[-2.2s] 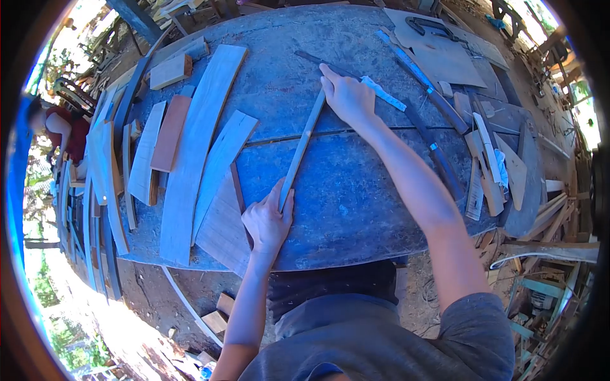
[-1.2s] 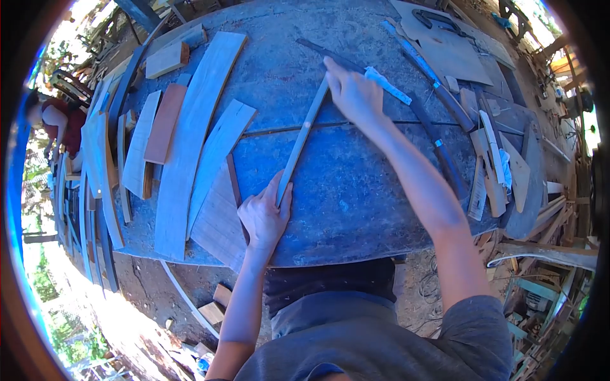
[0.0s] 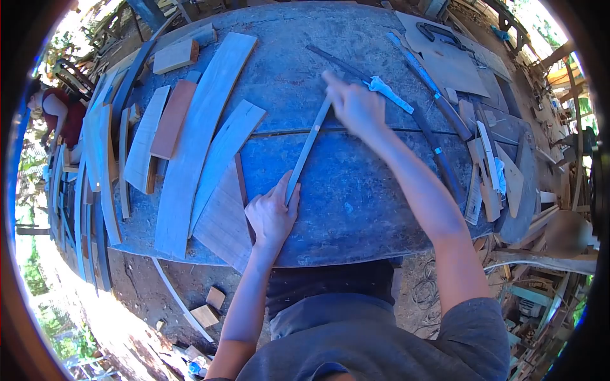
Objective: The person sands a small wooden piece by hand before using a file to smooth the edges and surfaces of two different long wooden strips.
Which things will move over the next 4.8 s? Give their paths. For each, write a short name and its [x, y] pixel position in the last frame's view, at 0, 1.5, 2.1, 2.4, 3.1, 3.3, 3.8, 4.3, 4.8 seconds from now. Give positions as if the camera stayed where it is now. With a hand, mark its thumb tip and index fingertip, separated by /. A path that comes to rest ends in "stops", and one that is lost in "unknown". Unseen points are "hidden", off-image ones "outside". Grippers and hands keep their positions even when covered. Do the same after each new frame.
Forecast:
narrow wooden strip: [309, 142] [312, 131] [314, 133] [311, 136] [314, 128] [314, 128] [313, 130] [299, 134] [319, 154]
dark sanding block: hidden hidden hidden hidden hidden hidden [324, 114] [380, 115] [376, 121]
left hand: [297, 186]/[290, 174] [291, 185]/[286, 175] [292, 185]/[286, 175] [294, 185]/[286, 176] [296, 174]/[293, 160] [294, 174]/[291, 162] [294, 175]/[292, 162] [290, 185]/[281, 159] [324, 197]/[310, 176]
right hand: [328, 95]/[326, 78] [310, 137]/[304, 118] [342, 80]/[343, 69] [340, 88]/[335, 74] [326, 120]/[318, 102] [344, 81]/[343, 65] [318, 127]/[310, 106] [371, 114]/[370, 94] [392, 95]/[393, 86]

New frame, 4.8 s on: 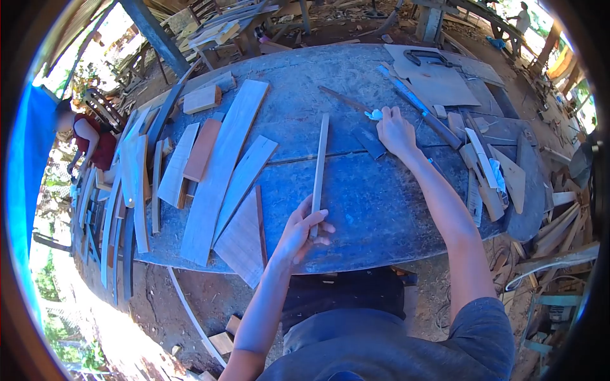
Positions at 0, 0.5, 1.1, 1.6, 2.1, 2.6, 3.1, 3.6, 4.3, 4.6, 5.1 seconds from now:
narrow wooden strip: [319, 173] [317, 193] [309, 203] [305, 206] [298, 201] [290, 193] [287, 170] [276, 139] stops
metal file with white wrapped handle: [368, 111] [334, 162] [322, 172] [322, 164] [315, 155] [293, 174] [303, 127] [278, 117] [286, 101] [286, 96] [290, 115]
left hand: [324, 207]/[315, 194] [308, 217]/[319, 209] [299, 227]/[298, 212] [298, 236]/[294, 217] [287, 227]/[287, 211] [282, 216]/[286, 202] [275, 189]/[283, 181] [267, 154]/[275, 155] [270, 157]/[276, 148] stops
right hand: [382, 120]/[383, 112] [352, 181]/[341, 159] [335, 196]/[329, 173] [335, 189]/[331, 168] [327, 183]/[321, 164] [311, 188]/[300, 168] [315, 146]/[308, 132] [289, 132]/[281, 121] [295, 115]/[287, 101] [293, 107]/[286, 95] [301, 121]/[293, 109]

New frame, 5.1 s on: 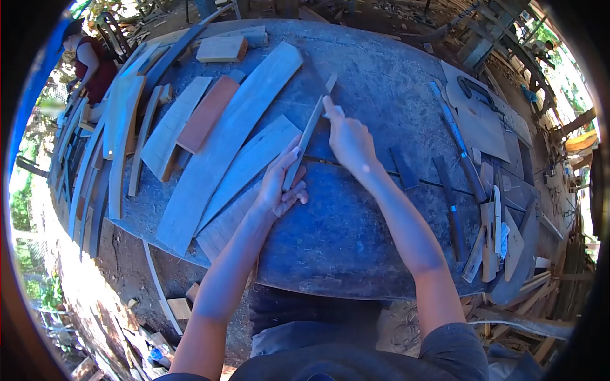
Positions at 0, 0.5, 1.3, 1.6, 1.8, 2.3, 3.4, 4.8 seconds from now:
narrow wooden strip: [309, 130] [309, 130] [309, 129] [309, 131] [311, 129] [307, 131] [309, 130] [352, 134]
metal file with white wrapped handle: [326, 102] [326, 102] [336, 82] [335, 84] [336, 78] [328, 72] [332, 94] [389, 98]
left hand: [293, 149]/[300, 137] [294, 151]/[302, 140] [296, 150]/[303, 139] [294, 151]/[300, 139] [296, 150]/[300, 138] [288, 145]/[303, 149] [292, 150]/[301, 139] [318, 165]/[310, 156]
right hand: [339, 115]/[333, 97] [337, 127]/[328, 108] [344, 106]/[335, 85] [340, 109]/[333, 89] [342, 100]/[337, 79] [337, 90]/[331, 74] [343, 117]/[334, 94] [383, 155]/[382, 134]

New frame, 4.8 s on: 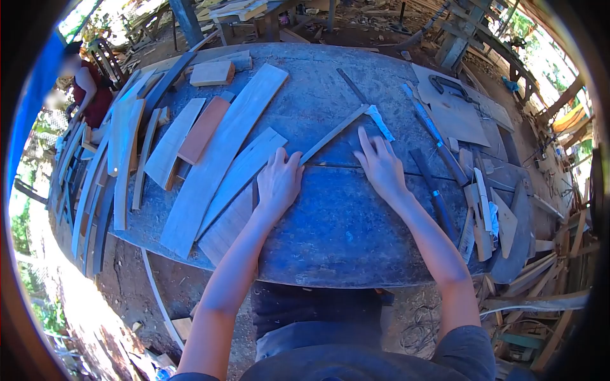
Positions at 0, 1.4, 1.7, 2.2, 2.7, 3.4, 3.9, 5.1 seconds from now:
narrow wooden strip: [330, 136] [324, 134] [324, 133] [322, 135] [324, 130] [307, 119] [322, 134] [321, 134]
left hand: [302, 167]/[295, 159] [304, 160]/[303, 148] [306, 163]/[304, 151] [305, 168]/[305, 156] [305, 164]/[303, 152] [295, 154]/[290, 146] [299, 165]/[298, 154] [299, 168]/[299, 157]
right hand: [360, 151]/[356, 132] [327, 127]/[326, 114] [336, 117]/[337, 106] [341, 116]/[341, 105] [361, 95]/[361, 89] [395, 149]/[403, 128] [314, 147]/[313, 135] [348, 105]/[350, 94]

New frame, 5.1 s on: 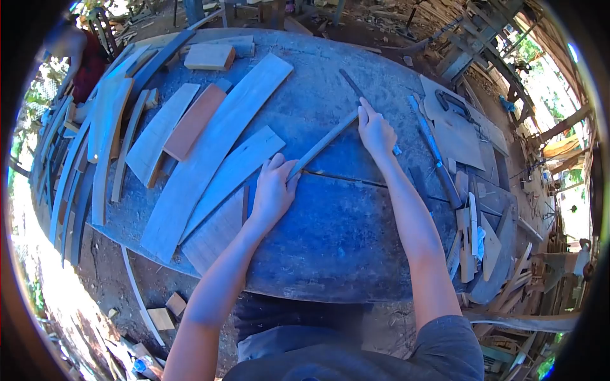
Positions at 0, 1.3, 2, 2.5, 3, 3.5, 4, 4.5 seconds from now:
narrow wooden strip: [325, 142] [326, 141] [320, 146] [326, 144] [326, 151] [320, 155] [333, 143] [320, 155]
dark sanding block: hidden [314, 161] hidden hidden hidden hidden hidden [349, 106]
left hand: [297, 176]/[298, 164] [295, 177]/[296, 165] [297, 174]/[298, 161] [298, 175]/[299, 159] [303, 191]/[302, 170] [301, 188]/[299, 168] [292, 180]/[293, 165] [295, 187]/[290, 173]
right hand: [355, 113]/[358, 100] [304, 170]/[304, 151] [349, 116]/[352, 110] [360, 112]/[360, 104] [362, 122]/[364, 112] [333, 133]/[337, 123] [365, 107]/[364, 99] [348, 111]/[350, 97]

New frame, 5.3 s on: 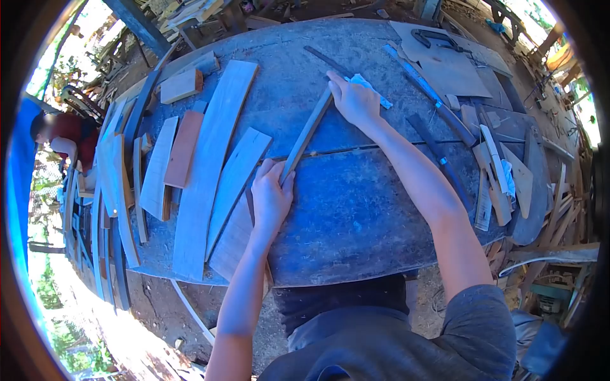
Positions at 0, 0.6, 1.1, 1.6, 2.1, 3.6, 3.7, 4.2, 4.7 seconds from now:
narrow wooden strip: [306, 134] [306, 135] [305, 138] [304, 136] [306, 132] [302, 151] [306, 148] stops
left hand: [291, 173]/[289, 165] [294, 177]/[290, 170] [292, 175]/[288, 168] [292, 176]/[288, 168] [293, 175]/[289, 165] [293, 195]/[273, 178] [291, 194]/[272, 178] [293, 194]/[275, 178] [293, 190]/[283, 183]
right hand: [324, 91]/[324, 81] [312, 124]/[307, 110] [321, 107]/[316, 95] [324, 99]/[323, 88] [303, 140]/[298, 123] [313, 135]/[307, 115] [309, 165]/[300, 147] [332, 117]/[329, 101] [323, 99]/[322, 84]

